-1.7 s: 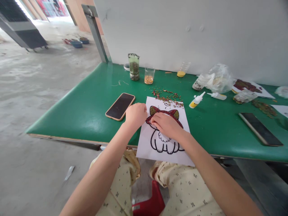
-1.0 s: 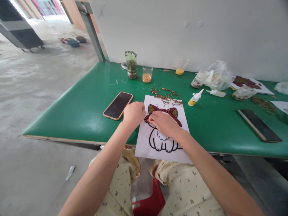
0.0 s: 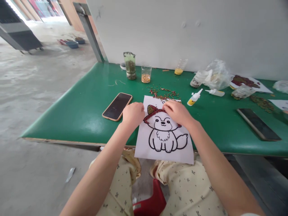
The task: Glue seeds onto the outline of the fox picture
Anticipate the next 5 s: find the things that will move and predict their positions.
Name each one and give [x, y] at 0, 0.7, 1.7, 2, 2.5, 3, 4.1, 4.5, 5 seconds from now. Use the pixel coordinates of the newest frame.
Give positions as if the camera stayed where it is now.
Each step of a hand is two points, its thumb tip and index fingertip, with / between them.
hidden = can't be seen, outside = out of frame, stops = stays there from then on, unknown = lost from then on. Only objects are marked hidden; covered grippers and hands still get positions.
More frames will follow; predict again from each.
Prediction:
small red seed: hidden [165, 91] [156, 121] [157, 121] [155, 123] [153, 122] [149, 122] stops
right hand: [165, 106]/[163, 111] [166, 92]/[166, 93] [156, 122]/[157, 123] [159, 121]/[157, 123] [156, 122]/[156, 124] [154, 122]/[154, 124] [152, 122]/[151, 124] stops

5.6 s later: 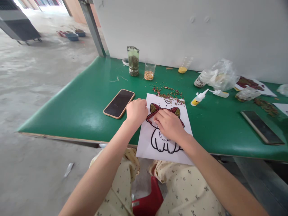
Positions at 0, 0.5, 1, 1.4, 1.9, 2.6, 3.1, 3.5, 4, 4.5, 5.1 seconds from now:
left hand: [143, 106]/[146, 106] [143, 106]/[145, 107] [143, 106]/[145, 107] [143, 106]/[145, 106] [143, 106]/[145, 106] [141, 100]/[146, 102] [138, 95]/[144, 97] [148, 104]/[151, 105] [147, 100]/[151, 98] [147, 99]/[150, 98] [145, 99]/[150, 101]
right hand: [156, 120]/[155, 121] [153, 122]/[150, 121] [154, 122]/[148, 121] [155, 123]/[148, 121] [155, 123]/[150, 122] [181, 94]/[174, 93] [179, 96]/[172, 96] [174, 98]/[166, 93] [170, 98]/[161, 93] [172, 97]/[164, 90] [173, 91]/[170, 88]

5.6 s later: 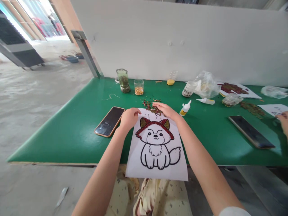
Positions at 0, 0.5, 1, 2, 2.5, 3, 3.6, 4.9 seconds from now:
small red seed: hidden hidden hidden [160, 111] [147, 132] [147, 138] [146, 140] hidden
right hand: [157, 106]/[151, 103] [161, 107]/[157, 106] [161, 108]/[159, 110] [162, 110]/[161, 112] [148, 132]/[147, 135] [150, 138]/[149, 142] [148, 139]/[148, 143] [157, 110]/[157, 113]

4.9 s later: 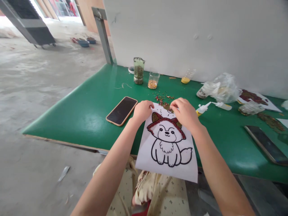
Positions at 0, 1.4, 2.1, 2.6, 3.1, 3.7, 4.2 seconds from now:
small red seed: hidden [171, 106] [170, 105] [160, 132] [162, 132] [157, 130] [155, 130]
right hand: [172, 106]/[171, 109] [172, 104]/[172, 107] [171, 104]/[171, 106] [160, 132]/[161, 134] [163, 131]/[162, 134] [159, 131]/[158, 133] [158, 131]/[156, 134]

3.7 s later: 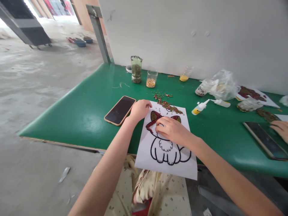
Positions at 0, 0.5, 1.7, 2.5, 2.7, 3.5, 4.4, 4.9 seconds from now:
right hand: [158, 130]/[157, 132] [157, 130]/[155, 132] [156, 129]/[156, 132] [153, 129]/[150, 118] [153, 130]/[148, 120] [153, 126]/[148, 119] [151, 125]/[148, 119] [154, 124]/[150, 116]

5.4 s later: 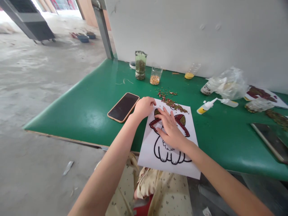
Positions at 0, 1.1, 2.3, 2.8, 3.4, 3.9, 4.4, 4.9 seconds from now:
pile of loose red and green seeds: [173, 105] [173, 105] [173, 105] [173, 105] [173, 105] [168, 102] [167, 105] [165, 105]
right hand: [158, 127]/[155, 119] [158, 126]/[154, 119] [174, 110]/[171, 116] [182, 104]/[182, 112] [179, 100]/[170, 94] [172, 104]/[163, 98] [173, 103]/[164, 98] [176, 102]/[169, 97]

